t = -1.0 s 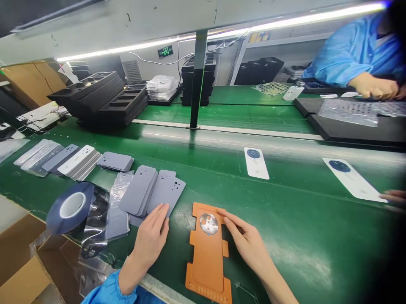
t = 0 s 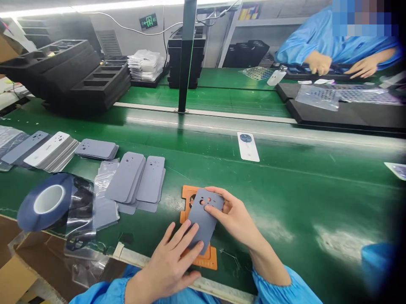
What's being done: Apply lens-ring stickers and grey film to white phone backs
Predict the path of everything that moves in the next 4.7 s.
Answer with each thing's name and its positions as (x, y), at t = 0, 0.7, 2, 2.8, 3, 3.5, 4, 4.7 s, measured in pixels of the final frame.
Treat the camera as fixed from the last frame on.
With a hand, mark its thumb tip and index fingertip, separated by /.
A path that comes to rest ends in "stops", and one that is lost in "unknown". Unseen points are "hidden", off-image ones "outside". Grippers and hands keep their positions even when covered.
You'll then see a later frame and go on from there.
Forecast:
white phone back with grey inner side: (203, 220) (198, 223) (196, 225) (174, 219) (188, 182) (205, 144) (218, 145) (218, 145)
black lens-ring sticker: hidden hidden hidden (173, 197) (186, 165) (204, 136) (216, 137) (216, 137)
dark blue sticker roll with trailing strip: (48, 200) (48, 200) (48, 200) (48, 200) (48, 200) (48, 200) (54, 204) (52, 209)
left hand: (198, 267)/(201, 245) (189, 257)/(203, 246) (185, 244)/(191, 232) (166, 216)/(169, 202) (144, 216)/(148, 203) (56, 240)/(63, 232) (70, 234)/(74, 234) (128, 245)/(131, 223)
right hand: (206, 205)/(205, 191) (199, 208)/(194, 192) (206, 230)/(208, 208) (184, 226)/(187, 209) (194, 184)/(199, 175) (210, 147)/(212, 144) (153, 193)/(158, 190) (112, 253)/(117, 234)

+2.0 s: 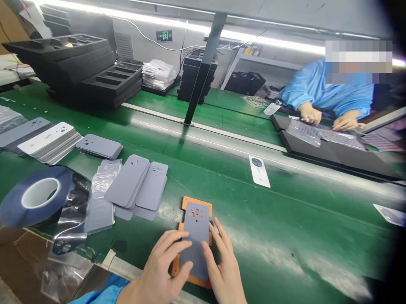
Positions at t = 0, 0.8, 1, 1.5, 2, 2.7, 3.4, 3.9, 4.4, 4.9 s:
white phone back with grey inner side: (195, 239) (175, 230) (190, 193) (207, 157) (220, 161) stops
black lens-ring sticker: hidden (176, 207) (189, 176) (208, 150) (219, 153) stops
black lens-ring sticker: hidden hidden hidden hidden hidden (120, 239) (118, 234) (193, 221) (197, 215) (198, 215)
dark blue sticker roll with trailing strip: (39, 194) (39, 194) (39, 194) (39, 194) (44, 198) (43, 204) (47, 199) stops
left hand: (185, 259)/(192, 246) (168, 226)/(170, 211) (145, 224)/(149, 209) (45, 240)/(53, 231) (60, 235)/(63, 235) (125, 253)/(128, 230) (105, 236)/(107, 246) (182, 225)/(183, 223) (186, 228)/(191, 215) (188, 228)/(192, 213)
right hand: (204, 245)/(207, 222) (185, 239)/(187, 221) (197, 196)/(200, 188) (212, 161)/(214, 159) (157, 201)/(161, 197) (110, 262)/(114, 240) (136, 245)/(133, 238) (202, 222)/(199, 217) (206, 218)/(201, 211) (205, 220)/(200, 212)

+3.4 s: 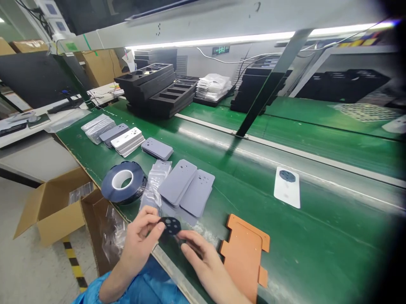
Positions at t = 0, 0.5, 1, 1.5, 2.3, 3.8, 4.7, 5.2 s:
white phone back with grey inner side: (197, 193) (197, 193) (197, 193) (197, 193) (197, 193) (256, 261) (245, 257) (248, 265)
black lens-ring sticker: (170, 225) (261, 245) (269, 239) (273, 238) (273, 243) hidden hidden hidden
left hand: (164, 222)/(162, 231) (229, 245)/(230, 243) (232, 250)/(241, 239) (235, 253)/(242, 237) (232, 254)/(241, 238) outside/(246, 291) outside/(238, 293) outside/(239, 292)
right hand: (184, 243)/(178, 235) (258, 252)/(251, 245) (262, 251)/(253, 240) (260, 253)/(253, 240) (266, 254)/(254, 240) (269, 250)/(268, 223) (230, 258)/(233, 231) (251, 268)/(258, 250)

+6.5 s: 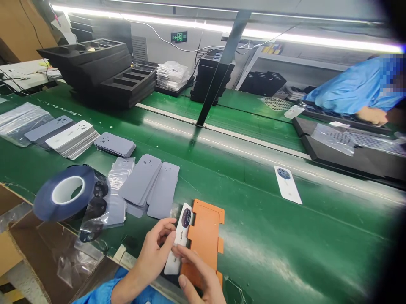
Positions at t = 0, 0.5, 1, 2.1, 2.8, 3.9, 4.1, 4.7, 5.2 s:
white phone back with grey inner side: (179, 239) (166, 227) (212, 158) (272, 176) stops
black lens-ring sticker: (187, 218) (168, 203) (215, 148) (272, 165) stops
black lens-ring sticker: hidden hidden hidden (121, 223) hidden (208, 220) stops
dark blue sticker roll with trailing strip: (67, 192) (67, 192) (67, 192) (68, 195) (59, 174) (59, 169) stops
left hand: (175, 232)/(176, 222) (158, 223)/(158, 212) (78, 230)/(78, 221) (124, 225)/(127, 221) (56, 210)/(62, 212) (198, 239)/(201, 220) (200, 239)/(204, 217) (199, 236)/(205, 217) (166, 220)/(175, 211)
right hand: (180, 275)/(177, 247) (185, 243)/(186, 224) (221, 159)/(224, 160) (118, 229)/(117, 222) (126, 234)/(123, 231) (215, 219)/(211, 214) (215, 219)/(210, 214) (220, 219)/(214, 214) (225, 218)/(219, 213)

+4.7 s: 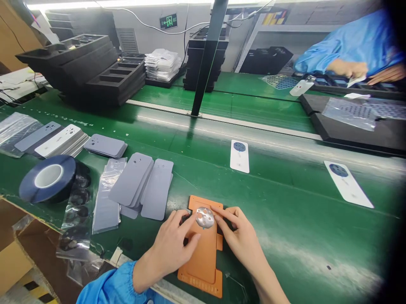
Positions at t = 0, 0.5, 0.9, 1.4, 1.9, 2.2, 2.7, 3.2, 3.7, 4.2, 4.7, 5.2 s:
white phone back with grey inner side: (157, 188) (158, 186) (170, 205) (206, 236) (205, 243) (205, 241) (202, 235) (200, 246) (168, 238) (205, 157) (212, 151) (226, 160)
black lens-ring sticker: (204, 217) (205, 218) (205, 218) hidden hidden hidden hidden hidden (172, 211) (205, 145) (211, 143) (223, 150)
dark blue sticker roll with trailing strip: (49, 178) (49, 178) (49, 178) (49, 178) (49, 178) (49, 178) (49, 178) (49, 178) (49, 178) (49, 178) (49, 178) (36, 191)
left hand: (194, 234)/(200, 214) (159, 221)/(168, 211) (164, 231)/(177, 230) (198, 282)/(208, 263) (190, 278)/(203, 266) (195, 282)/(204, 265) (192, 278)/(206, 262) (188, 266)/(196, 254) (170, 230)/(176, 214) (135, 222)/(140, 209) (46, 227)/(60, 220) (82, 230)/(99, 214)
right hand: (216, 215)/(211, 209) (221, 213)/(216, 208) (221, 216)/(216, 206) (219, 224)/(219, 200) (219, 227)/(214, 208) (205, 234)/(203, 209) (191, 238)/(195, 212) (211, 244)/(213, 225) (190, 250)/(191, 228) (212, 162)/(217, 157) (216, 153)/(222, 150) (141, 222)/(143, 215)

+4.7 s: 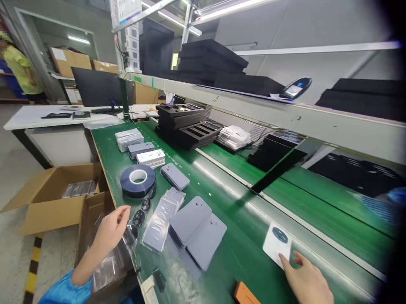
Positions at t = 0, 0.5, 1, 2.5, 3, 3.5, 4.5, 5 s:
white phone back with grey inner side: (278, 245) (340, 283) stops
black lens-ring sticker: (280, 235) (340, 271) stops
black lens-ring sticker: hidden (156, 250) (180, 266) (178, 277) outside outside stops
left hand: (130, 212)/(132, 211) (161, 238)/(159, 229) (177, 280)/(183, 252) (178, 268)/(179, 271) outside outside outside (215, 288)/(225, 268)
right hand: (282, 250)/(289, 252) (200, 269)/(199, 263) (181, 279)/(176, 265) (186, 269)/(178, 264) outside outside outside outside

